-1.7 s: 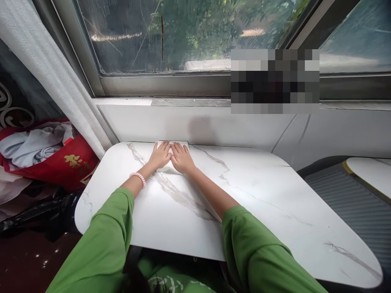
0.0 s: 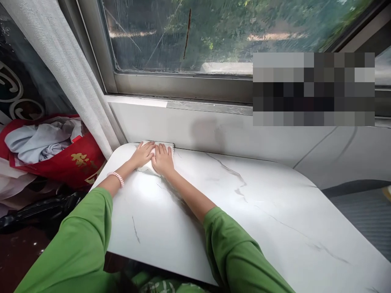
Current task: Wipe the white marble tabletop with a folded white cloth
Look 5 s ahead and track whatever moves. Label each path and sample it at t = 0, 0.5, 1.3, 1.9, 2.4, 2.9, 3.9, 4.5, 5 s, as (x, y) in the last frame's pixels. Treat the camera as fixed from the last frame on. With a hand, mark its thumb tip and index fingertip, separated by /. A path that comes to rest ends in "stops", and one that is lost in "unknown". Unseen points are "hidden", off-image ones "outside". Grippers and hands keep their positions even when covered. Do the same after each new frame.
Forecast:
folded white cloth: (155, 159) (127, 213) (128, 165) (139, 159) (220, 168) (301, 190) (194, 181) (109, 221) (276, 246)
left hand: (153, 153)/(157, 147) (126, 204)/(133, 187) (127, 159)/(131, 152) (138, 153)/(141, 146) (218, 161)/(215, 153) (309, 183)/(303, 172) (194, 174)/(197, 164) (108, 217)/(109, 198) (288, 241)/(272, 214)
right hand: (154, 156)/(157, 146) (127, 208)/(128, 187) (127, 162)/(131, 151) (139, 156)/(140, 146) (221, 164)/(214, 153) (313, 187)/(300, 172) (195, 175)/(197, 164) (115, 215)/(103, 201) (286, 241)/(271, 214)

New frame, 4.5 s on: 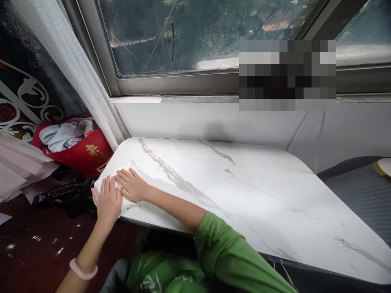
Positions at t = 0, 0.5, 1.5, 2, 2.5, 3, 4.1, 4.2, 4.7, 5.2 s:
folded white cloth: (117, 192) (253, 207) (187, 211) (111, 197) (173, 193) (330, 212) (164, 161) (147, 162) (128, 153) (156, 146)
left hand: (116, 188)/(116, 176) (262, 201)/(252, 183) (186, 208)/(190, 191) (106, 191)/(109, 180) (174, 187)/(176, 175) (329, 201)/(330, 190) (163, 156)/(165, 149) (147, 157)/(149, 150) (128, 149)/(129, 143) (155, 142)/(156, 137)
right hand: (122, 188)/(112, 177) (261, 202)/(250, 182) (187, 211)/(188, 191) (106, 196)/(109, 180) (175, 191)/(176, 176) (332, 206)/(330, 193) (165, 159)/(165, 149) (149, 160)/(149, 150) (128, 151)/(130, 143) (157, 145)/(157, 137)

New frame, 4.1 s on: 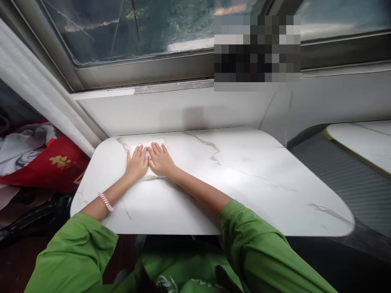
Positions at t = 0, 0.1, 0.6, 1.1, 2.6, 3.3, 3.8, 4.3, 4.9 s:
folded white cloth: (148, 161) (131, 166) (107, 159) (137, 146) (261, 140) (296, 201) (288, 197) (235, 149) (227, 138)
left hand: (147, 156)/(147, 148) (129, 161)/(130, 152) (105, 155)/(107, 148) (136, 142)/(136, 136) (262, 135)/(256, 128) (305, 200)/(296, 179) (293, 194)/(288, 175) (237, 142)/(237, 134) (228, 131)/(228, 124)
right hand: (149, 159)/(148, 148) (132, 163)/(130, 152) (106, 157)/(108, 147) (139, 145)/(137, 136) (263, 135)/(255, 127) (305, 199)/(296, 179) (293, 192)/(284, 173) (241, 143)/(238, 134) (232, 132)/(228, 124)

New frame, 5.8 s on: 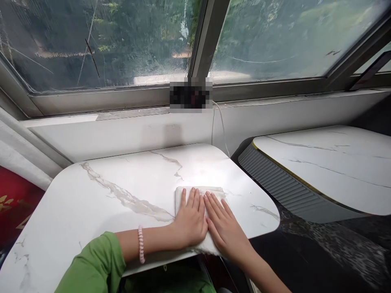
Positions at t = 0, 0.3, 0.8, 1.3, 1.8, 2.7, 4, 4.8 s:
folded white cloth: (202, 219) (201, 217) (174, 169) (169, 161) (172, 188) (157, 189) (151, 236) (132, 179)
left hand: (208, 217)/(204, 196) (205, 214)/(200, 194) (173, 163)/(173, 155) (168, 156)/(168, 150) (172, 182)/(171, 170) (155, 182)/(156, 171) (149, 230)/(152, 208) (129, 173)/(132, 164)
right hand: (206, 218)/(204, 197) (202, 212)/(198, 191) (174, 164)/(173, 154) (170, 156)/(168, 148) (174, 182)/(170, 169) (158, 182)/(154, 169) (150, 233)/(147, 209) (132, 174)/(130, 163)

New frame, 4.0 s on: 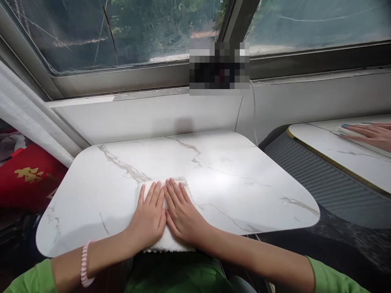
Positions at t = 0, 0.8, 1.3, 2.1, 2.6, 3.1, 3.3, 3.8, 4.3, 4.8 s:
folded white cloth: (166, 215) (146, 162) (142, 153) (142, 208) (139, 232) (141, 233) (140, 232) (141, 230) (135, 222) (120, 156)
left hand: (164, 209)/(167, 189) (143, 155)/(146, 147) (140, 147)/(142, 140) (140, 202)/(142, 184) (137, 224)/(139, 203) (137, 221)/(139, 201) (138, 220)/(139, 200) (138, 219)/(140, 201) (133, 213)/(131, 194) (116, 149)/(117, 143)
right hand: (165, 212)/(162, 189) (146, 157)/(144, 146) (143, 148)/(142, 139) (142, 203)/(141, 184) (141, 228)/(137, 203) (140, 230)/(136, 205) (141, 229)/(135, 206) (143, 229)/(137, 206) (139, 220)/(131, 199) (118, 154)/(118, 144)

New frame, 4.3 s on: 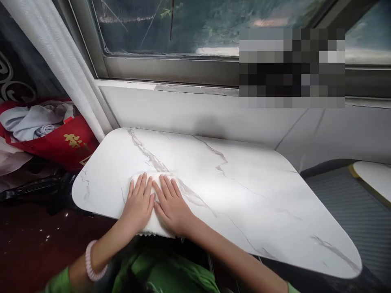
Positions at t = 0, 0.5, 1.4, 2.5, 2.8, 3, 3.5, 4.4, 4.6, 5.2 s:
folded white cloth: (153, 204) (146, 142) (106, 199) (125, 144) (112, 166) (105, 188) (115, 179) (143, 155) (140, 173) (146, 192)
left hand: (153, 197)/(154, 180) (144, 135)/(146, 129) (100, 193)/(105, 176) (124, 137)/(127, 131) (108, 160)/(112, 151) (101, 183)/(104, 169) (113, 172)/(115, 161) (141, 148)/(142, 140) (137, 168)/(138, 157) (145, 185)/(148, 170)
right hand: (156, 204)/(153, 184) (145, 140)/(147, 130) (99, 202)/(102, 180) (124, 142)/(126, 133) (110, 165)/(111, 152) (103, 190)/(104, 172) (115, 175)/(115, 163) (144, 150)/(142, 142) (139, 173)/(138, 160) (147, 189)/(144, 173)

